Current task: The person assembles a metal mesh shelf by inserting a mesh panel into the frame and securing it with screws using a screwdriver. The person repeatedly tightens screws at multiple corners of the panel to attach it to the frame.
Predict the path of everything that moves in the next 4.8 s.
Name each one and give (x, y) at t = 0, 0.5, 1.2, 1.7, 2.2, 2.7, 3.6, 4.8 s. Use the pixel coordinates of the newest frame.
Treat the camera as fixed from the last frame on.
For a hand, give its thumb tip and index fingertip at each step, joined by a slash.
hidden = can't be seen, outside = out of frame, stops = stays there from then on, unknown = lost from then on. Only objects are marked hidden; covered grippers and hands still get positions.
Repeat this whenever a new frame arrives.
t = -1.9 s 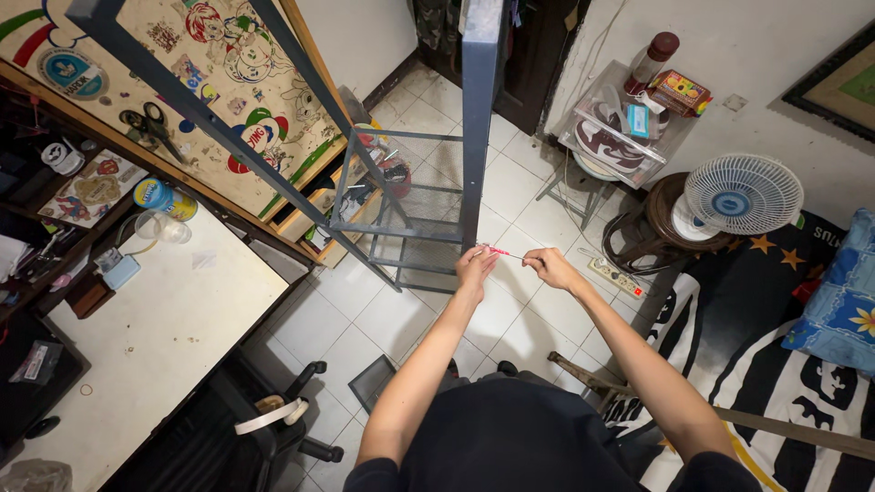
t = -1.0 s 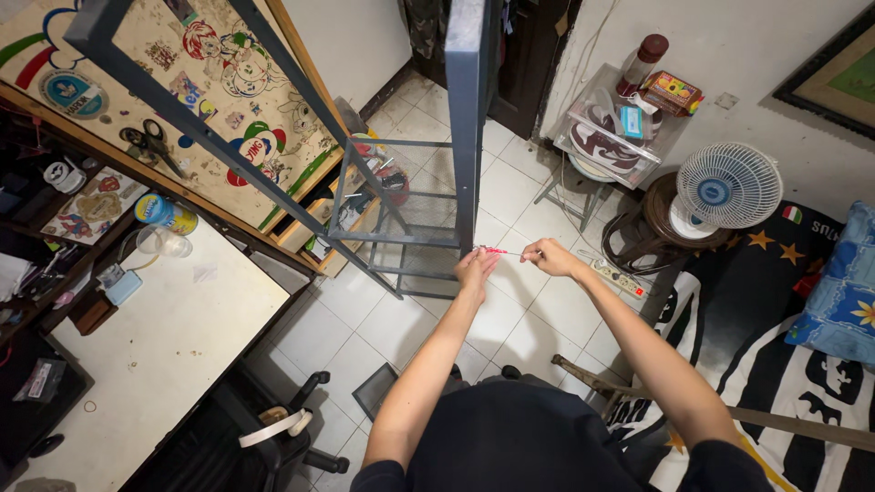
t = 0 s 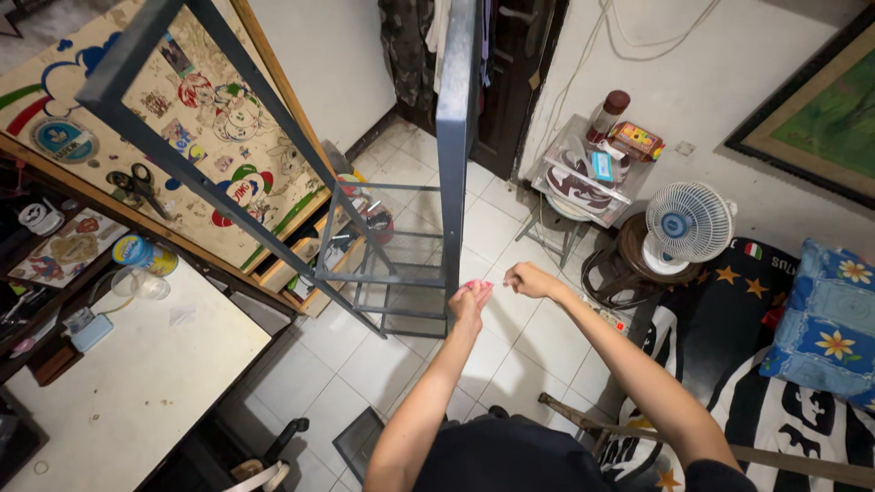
left hand: (477, 280)/(480, 282) (394, 279)/(402, 275) (417, 281)/(410, 273) stops

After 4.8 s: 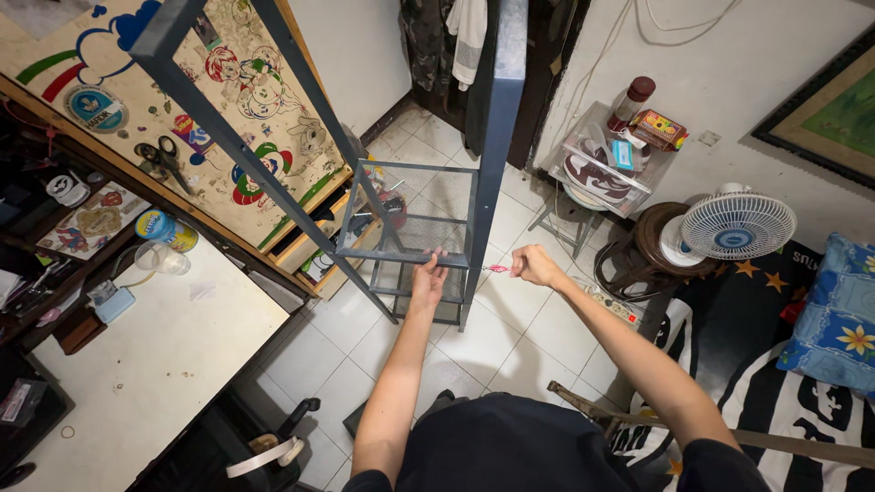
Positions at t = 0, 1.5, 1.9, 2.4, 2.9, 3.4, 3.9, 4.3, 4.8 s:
hex key with pink tag: (507, 269) (510, 271) (511, 271) (511, 270) (506, 269) (509, 271) (507, 273) (509, 279) (528, 289)
right hand: (521, 270)/(517, 269) (500, 272)/(499, 270) (497, 269)/(497, 268) (496, 268)/(495, 268) (506, 271)/(499, 269) (489, 268)/(490, 268) (492, 273)/(490, 270) (489, 270)/(487, 271) (503, 283)/(506, 284)

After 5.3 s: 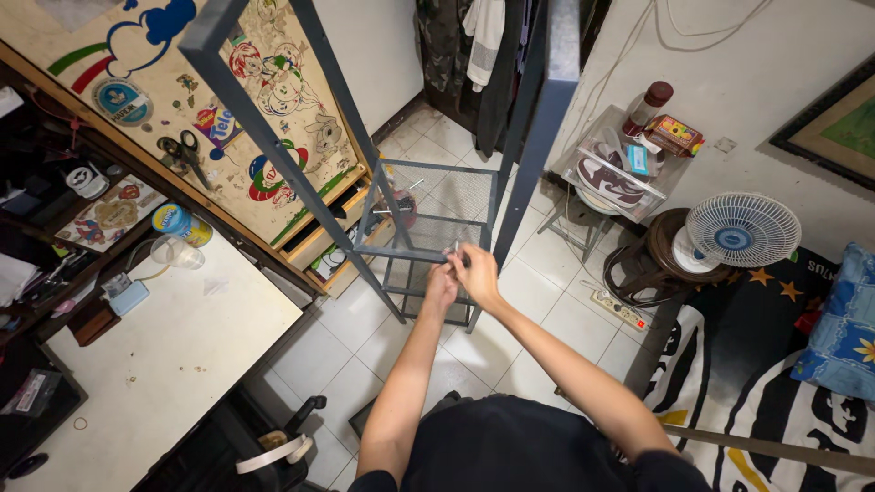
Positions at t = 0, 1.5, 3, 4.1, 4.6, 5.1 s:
dark gray metal shelf frame: (421, 186) (416, 186) (420, 207) (429, 203) (446, 216) (448, 212)
gray framed mesh panel: (428, 212) (426, 213) (411, 229) (429, 230) stops
hex key with pink tag: (472, 271) (514, 240) hidden hidden (479, 216) (533, 234)
left hand: (455, 256)/(456, 246) (451, 259)/(446, 251) (399, 288)/(401, 276) (398, 273)/(396, 267) (466, 321)/(459, 322) (476, 247)/(460, 247)
right hand: (450, 256)/(461, 257) (491, 243)/(491, 232) (484, 211)/(485, 217) (479, 213)/(474, 215) (472, 223)/(474, 219) (479, 219)/(473, 215)

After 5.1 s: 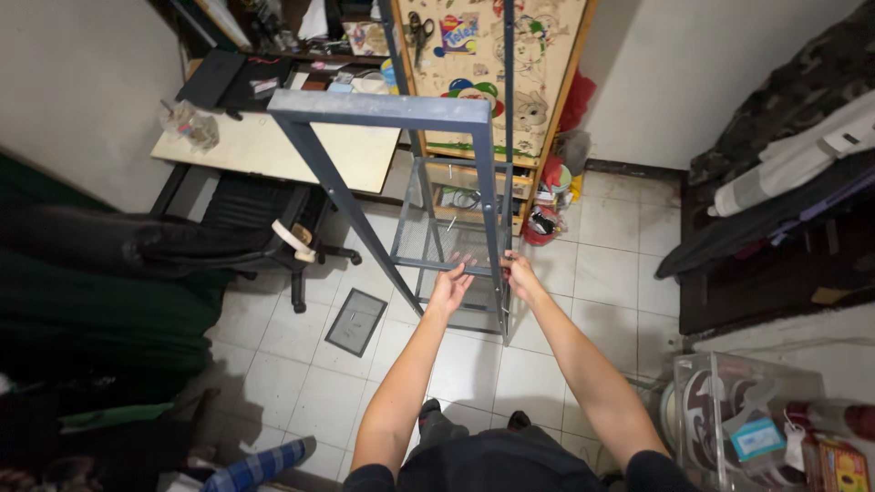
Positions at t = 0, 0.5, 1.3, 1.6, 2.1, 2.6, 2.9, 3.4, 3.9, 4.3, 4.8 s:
hex key with pink tag: (517, 317) (531, 383) (521, 347) (529, 312) (537, 310) (540, 305) (538, 306) (534, 297) (465, 296) (463, 304) (485, 308)
right hand: (499, 259)/(500, 252) (539, 354)/(528, 352) (516, 342)/(511, 347) (502, 321)/(511, 313) (508, 311)/(522, 308) (504, 300)/(522, 300) (503, 299)/(520, 298) (500, 296)/(513, 293) (479, 313)/(472, 292) (482, 314)/(480, 300) (483, 315)/(489, 322)

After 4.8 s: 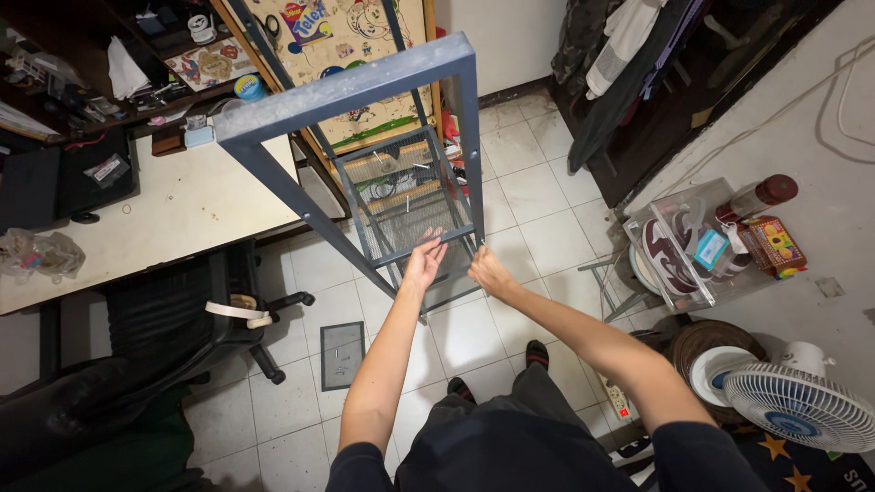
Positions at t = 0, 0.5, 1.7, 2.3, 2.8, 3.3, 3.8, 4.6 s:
hex key with pink tag: (477, 265) (471, 269) (479, 279) (494, 278) stops
right hand: (479, 272)/(487, 275) (476, 275)/(485, 277) (486, 289)/(483, 293) (500, 288)/(493, 294) (502, 288)/(494, 295) (501, 287)/(495, 293) (496, 284)/(493, 286) (490, 283)/(495, 287)

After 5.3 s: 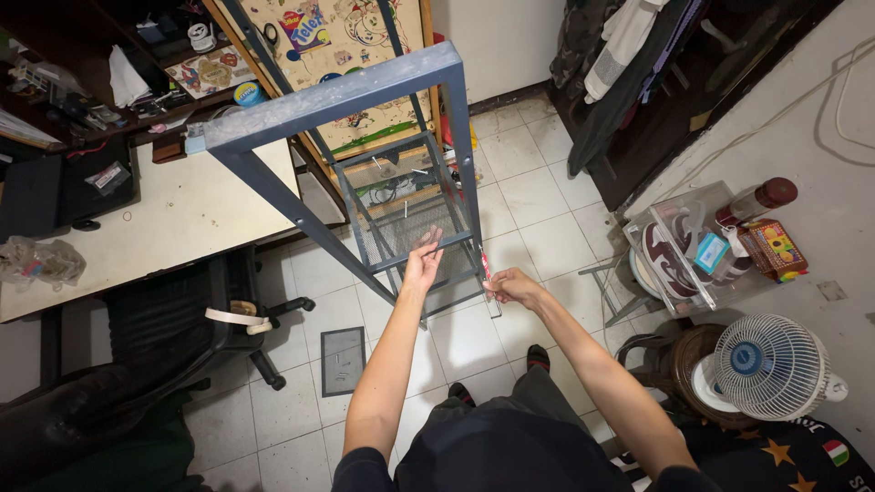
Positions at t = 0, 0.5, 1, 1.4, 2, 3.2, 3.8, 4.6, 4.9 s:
gray framed mesh panel: (403, 200) (404, 200) (404, 200) (403, 201) (400, 202) (412, 208) (425, 212) (431, 211) (440, 207)
hex key with pink tag: (489, 284) (494, 283) (498, 281) (494, 283) (490, 296) (486, 280) (489, 248) (492, 209) (499, 215)
left hand: (434, 247)/(428, 232) (434, 247)/(431, 231) (434, 246)/(430, 230) (434, 246)/(429, 230) (428, 251)/(418, 235) (428, 263)/(419, 247) (419, 271)/(415, 259) (411, 262)/(413, 254) (409, 255)/(402, 241)
right hand: (483, 284)/(490, 290) (487, 282)/(496, 286) (485, 270)/(491, 268) (480, 246)/(478, 252) (480, 280)/(482, 284) (478, 265)/(478, 271) (484, 187)/(479, 190) (482, 189)/(483, 188) (490, 193)/(491, 192)

